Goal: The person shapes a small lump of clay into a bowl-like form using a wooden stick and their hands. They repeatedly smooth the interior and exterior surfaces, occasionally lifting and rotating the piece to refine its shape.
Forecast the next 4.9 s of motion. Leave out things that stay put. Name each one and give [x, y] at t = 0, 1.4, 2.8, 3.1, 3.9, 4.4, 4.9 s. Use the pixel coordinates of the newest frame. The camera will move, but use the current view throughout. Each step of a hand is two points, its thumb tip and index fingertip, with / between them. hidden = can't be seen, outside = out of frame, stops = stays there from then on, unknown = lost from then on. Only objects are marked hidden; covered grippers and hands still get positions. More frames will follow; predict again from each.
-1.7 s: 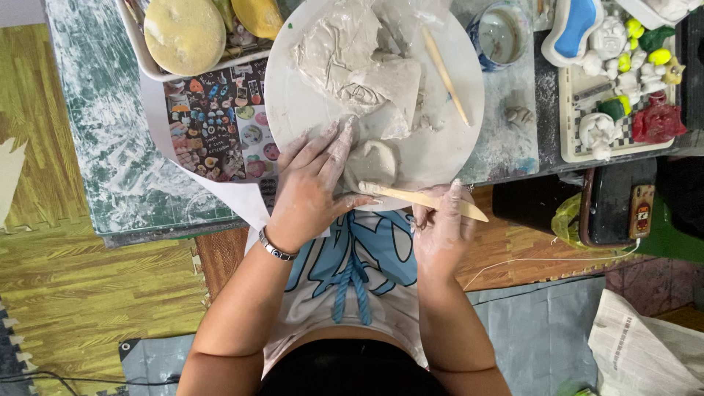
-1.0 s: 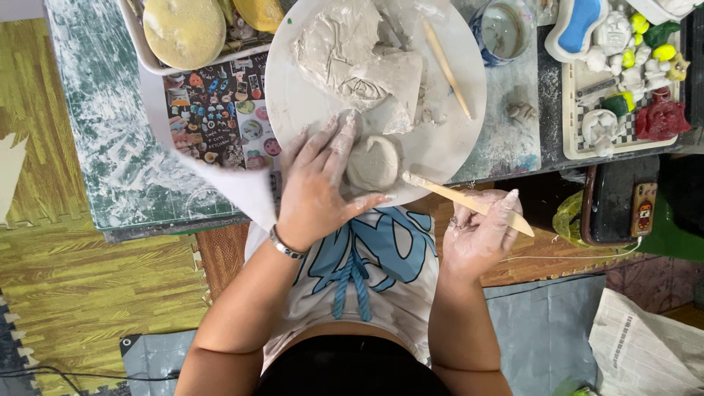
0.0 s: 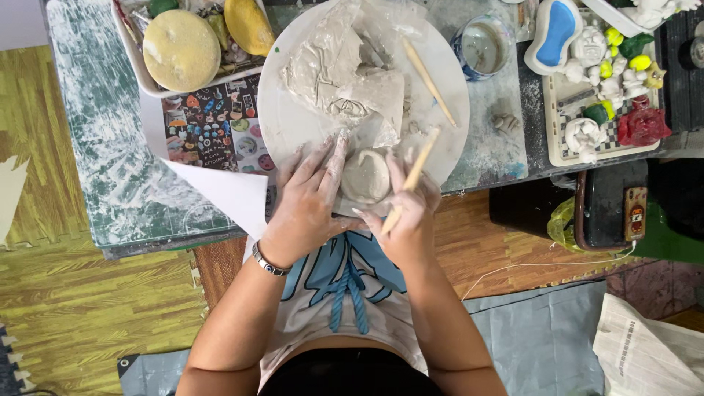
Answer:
left hand: [359, 233]/[341, 146] [343, 205]/[342, 153] [356, 192]/[341, 148] [344, 199]/[325, 149] [101, 237]/[108, 185] [82, 240]/[96, 178] [84, 259]/[100, 213]

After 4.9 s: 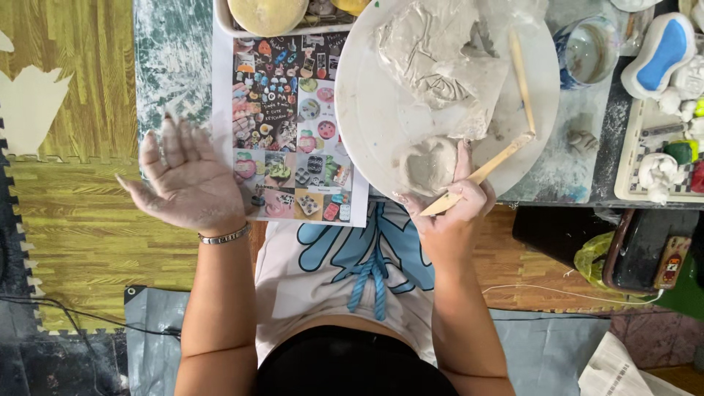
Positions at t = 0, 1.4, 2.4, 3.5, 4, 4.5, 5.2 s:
flat wooden sculpting stick: [477, 176] [453, 198] [437, 193] [482, 214] [479, 218] [529, 217] [456, 194]
left hand: [123, 184]/[147, 141] [404, 198]/[414, 133] [407, 187]/[413, 136] [407, 197]/[410, 139] [410, 199]/[410, 135] [418, 210]/[415, 133] [411, 166]/[413, 132]
right hand: [401, 191]/[451, 186] [406, 224]/[441, 214] [389, 236]/[428, 210] [513, 217]/[474, 209] [497, 235]/[470, 210] [564, 238]/[534, 213] [425, 213]/[443, 201]

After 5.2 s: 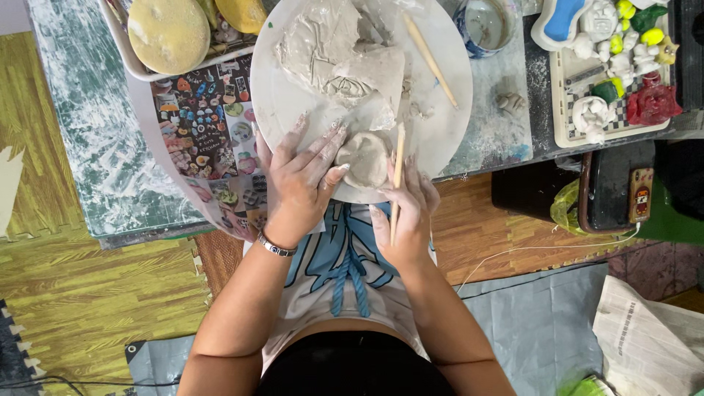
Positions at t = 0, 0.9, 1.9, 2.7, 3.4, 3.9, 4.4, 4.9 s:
flat wooden sculpting stick: [397, 183] [400, 234] [398, 215] [401, 219] [405, 183] [406, 190] [405, 190] [399, 151]
left hand: [349, 166]/[343, 133] [367, 208]/[343, 136] [365, 203]/[341, 133] [365, 203]/[343, 134] [362, 202]/[342, 135] stops
right hand: [373, 207]/[387, 192] [388, 226]/[391, 227] [382, 220]/[384, 215] [383, 226]/[390, 225] [353, 199]/[390, 189] [354, 217]/[392, 202] [355, 215]/[390, 201] [361, 180]/[390, 163]

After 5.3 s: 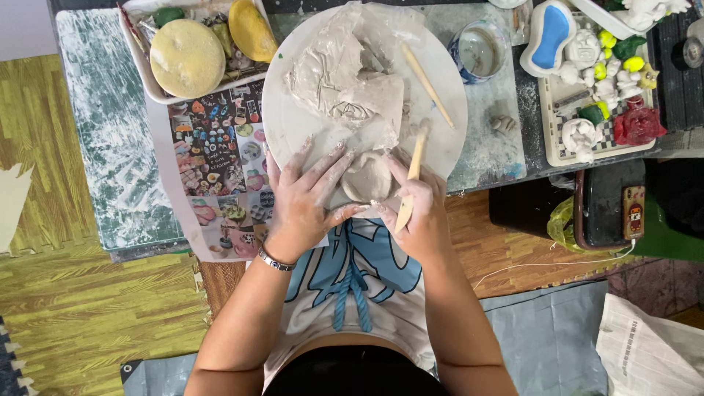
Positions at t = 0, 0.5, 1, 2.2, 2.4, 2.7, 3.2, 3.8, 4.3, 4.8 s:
flat wooden sculpting stick: [411, 179] [415, 184] [414, 188] [398, 183] [399, 192] [406, 190] [404, 209] [399, 216] [398, 212] [394, 217]
left hand: [364, 210]/[349, 156] [363, 208]/[352, 154] [362, 209]/[345, 149] [345, 197]/[343, 149] [345, 197]/[343, 149] [345, 197]/[343, 150] [345, 200]/[343, 151] [347, 198]/[342, 150] [348, 200]/[345, 151] [320, 199]/[330, 145]
right hand: [374, 202]/[402, 192] [375, 210]/[405, 201] [373, 210]/[403, 200] [361, 210]/[388, 197] [357, 220]/[388, 205] [360, 215]/[395, 199] [358, 236]/[391, 219] [354, 248]/[388, 228] [350, 241]/[386, 222] [336, 237]/[378, 223]

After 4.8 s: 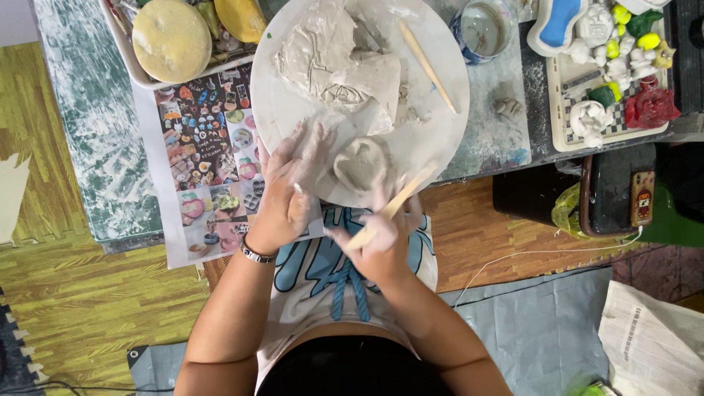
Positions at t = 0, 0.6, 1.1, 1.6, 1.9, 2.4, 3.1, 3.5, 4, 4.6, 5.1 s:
flat wooden sculpting stick: [391, 208] [428, 184] [425, 166] [469, 161] [509, 2] outside [412, 193] [419, 192] [416, 219] [426, 202] [413, 219]
left hand: [310, 191]/[321, 134] [317, 191]/[321, 135] [327, 191]/[319, 142] [351, 215]/[333, 150] [355, 231]/[324, 168] [369, 264]/[332, 197] [363, 212]/[330, 141] [364, 207]/[330, 134] stops
right hand: [330, 230]/[373, 215] [364, 198]/[410, 189] [358, 195]/[403, 181] [489, 172]/[473, 155] outside outside [427, 190]/[428, 191] [432, 195]/[434, 193] [416, 224]/[426, 219] [433, 213]/[431, 207] [410, 226]/[423, 220]

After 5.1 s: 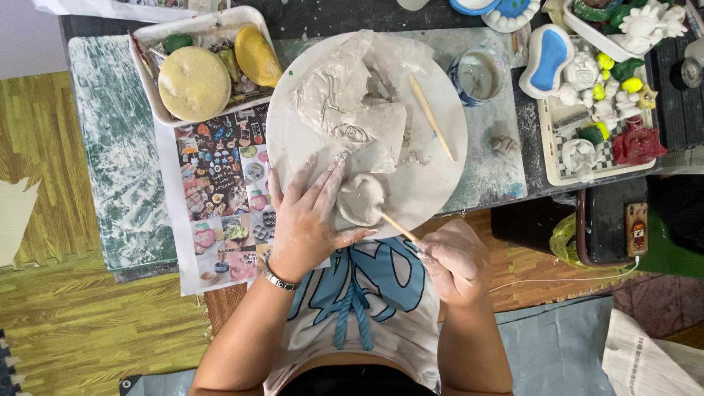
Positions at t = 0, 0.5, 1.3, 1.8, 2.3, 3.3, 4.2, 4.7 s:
flat wooden sculpting stick: [422, 245] [415, 247] [406, 236] [432, 225] [443, 215] [407, 240] [402, 260] [407, 272]
right hand: [419, 252]/[432, 246] [406, 255]/[418, 250] [401, 244]/[408, 237] [446, 223]/[445, 226] [470, 215]/[465, 210] [402, 254]/[399, 242] [390, 271]/[389, 257] [398, 278]/[396, 270]

